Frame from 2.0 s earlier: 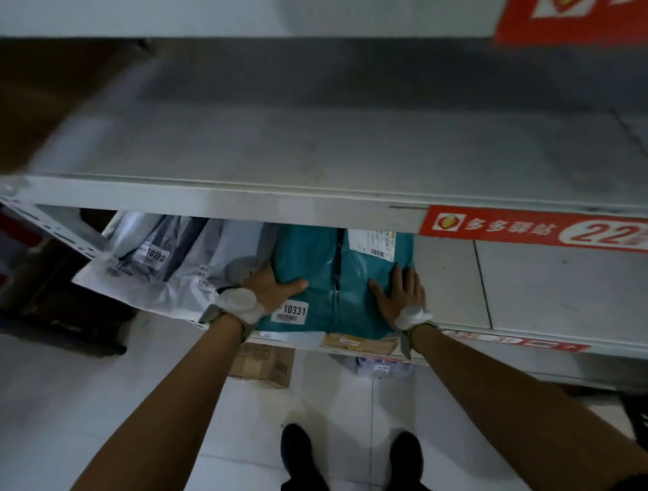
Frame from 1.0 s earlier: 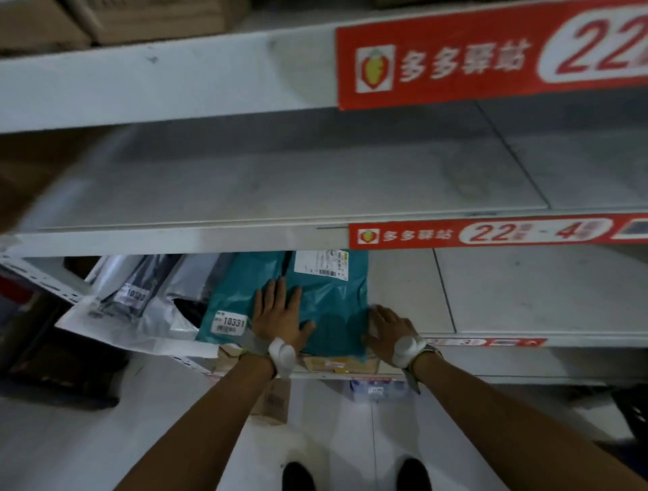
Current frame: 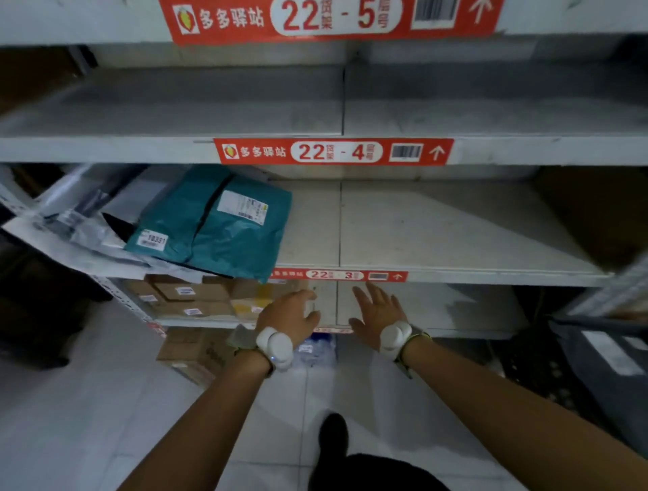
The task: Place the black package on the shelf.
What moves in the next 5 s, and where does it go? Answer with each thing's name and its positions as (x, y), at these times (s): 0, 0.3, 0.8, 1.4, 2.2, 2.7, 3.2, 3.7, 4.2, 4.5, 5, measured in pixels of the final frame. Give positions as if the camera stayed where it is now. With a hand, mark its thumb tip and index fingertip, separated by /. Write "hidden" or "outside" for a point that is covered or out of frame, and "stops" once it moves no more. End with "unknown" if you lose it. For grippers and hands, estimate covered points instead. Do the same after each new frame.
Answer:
large charcoal black mailer: (607, 370) (607, 370) (607, 370) (607, 370) outside outside outside outside (611, 172) (643, 51) outside
left hand: (316, 310)/(316, 294) (382, 357)/(375, 328) (522, 379)/(501, 347) outside outside outside outside/(624, 399) outside unknown
right hand: (350, 317)/(356, 282) (416, 367)/(419, 324) (576, 424)/(583, 389) outside outside outside outside outside unknown

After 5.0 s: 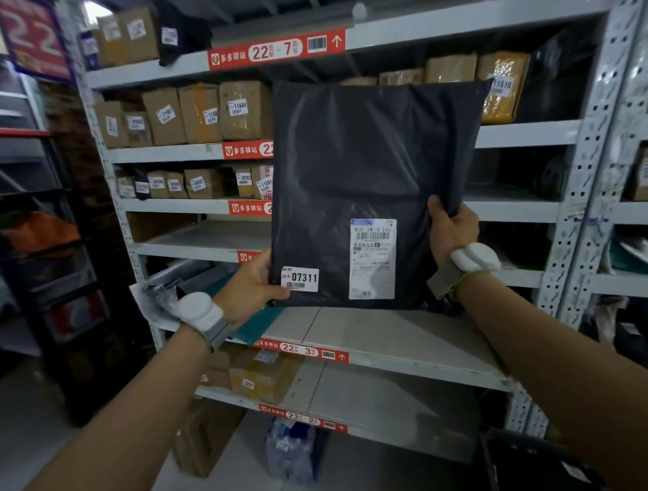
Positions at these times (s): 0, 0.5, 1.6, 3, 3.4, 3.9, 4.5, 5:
large charcoal black mailer: (370, 197) (372, 181) (300, 309) (295, 343) (276, 331) (269, 332) (262, 329) (268, 314)
left hand: (294, 296)/(298, 255) (289, 255)/(293, 244) (230, 320)/(230, 314) (244, 314)/(243, 311) (228, 308)/(225, 309) (229, 311)/(229, 297) (266, 340)/(264, 327) (290, 359)/(284, 342)
right hand: (436, 195)/(431, 209) (433, 192)/(433, 192) (335, 288)/(338, 279) (308, 324)/(316, 322) (278, 334)/(290, 332) (270, 334)/(283, 324) (289, 339)/(299, 326) (302, 359)/(315, 345)

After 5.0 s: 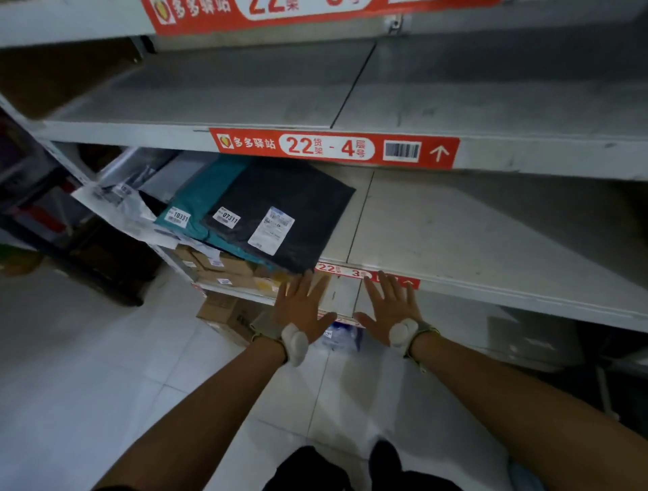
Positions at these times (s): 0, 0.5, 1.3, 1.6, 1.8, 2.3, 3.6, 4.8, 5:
left hand: (337, 311)/(322, 278) (369, 365)/(354, 320) outside/(559, 461) outside outside outside outside unknown
right hand: (355, 311)/(371, 277) (404, 375)/(424, 336) outside outside outside outside outside unknown

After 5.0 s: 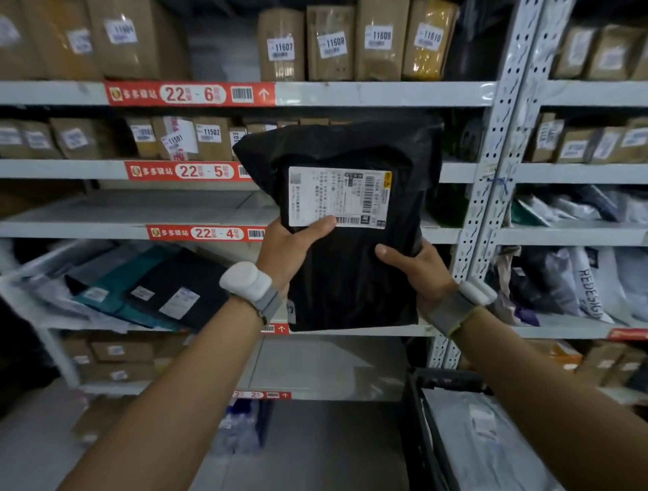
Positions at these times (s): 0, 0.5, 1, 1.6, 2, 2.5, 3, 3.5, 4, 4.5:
black mailer with yellow-marked label: (347, 223) (362, 167) (353, 172) (290, 265) (255, 315) (244, 328) (227, 313) (205, 316) (206, 314) (203, 295)
left hand: (333, 221)/(326, 203) (298, 245)/(297, 232) (271, 246)/(270, 232) (252, 313)/(248, 306) (212, 329)/(211, 314) (212, 321)/(210, 317) (199, 304)/(198, 302) (168, 304)/(168, 309) (166, 314)/(171, 325) (215, 331)/(210, 340)
right hand: (376, 251)/(378, 228) (403, 191)/(410, 176) (382, 193)/(389, 186) (311, 269)/(310, 262) (275, 308)/(273, 307) (265, 309)/(266, 311) (230, 299)/(249, 294) (200, 298)/(225, 292) (202, 295)/(221, 289) (238, 311)/(251, 304)

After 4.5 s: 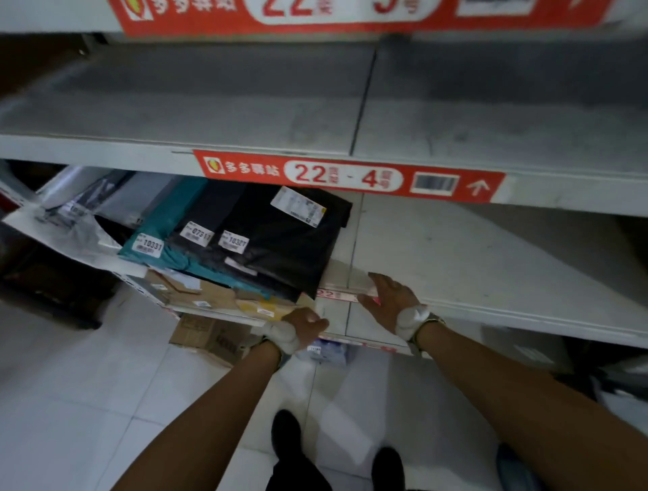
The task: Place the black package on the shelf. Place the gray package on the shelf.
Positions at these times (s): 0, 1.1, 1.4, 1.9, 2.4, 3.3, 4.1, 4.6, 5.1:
left hand: (326, 320)/(317, 326) outside/(419, 446) outside/(497, 452) outside outside outside outside unknown
right hand: (359, 293)/(372, 272) outside/(581, 479) outside outside outside outside outside unknown

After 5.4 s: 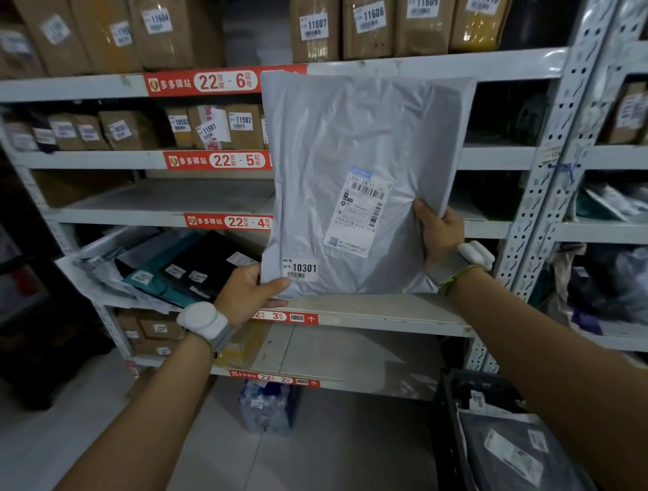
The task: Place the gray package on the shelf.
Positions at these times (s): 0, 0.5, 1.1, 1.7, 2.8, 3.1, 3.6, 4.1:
light gray plastic mailer: (362, 187) (344, 191) (288, 333) (257, 310) (237, 268) (229, 268) stops
left hand: (287, 281)/(289, 271) (272, 278)/(276, 271) (240, 345)/(237, 330) (223, 313)/(214, 308) (214, 267)/(215, 274) (203, 272)/(203, 278) (223, 276)/(226, 269) (227, 288)/(230, 280)
right hand: (417, 201)/(415, 205) (397, 206)/(399, 210) (337, 321)/(339, 316) (297, 306)/(293, 305) (248, 291)/(271, 291) (252, 291)/(269, 284) stops

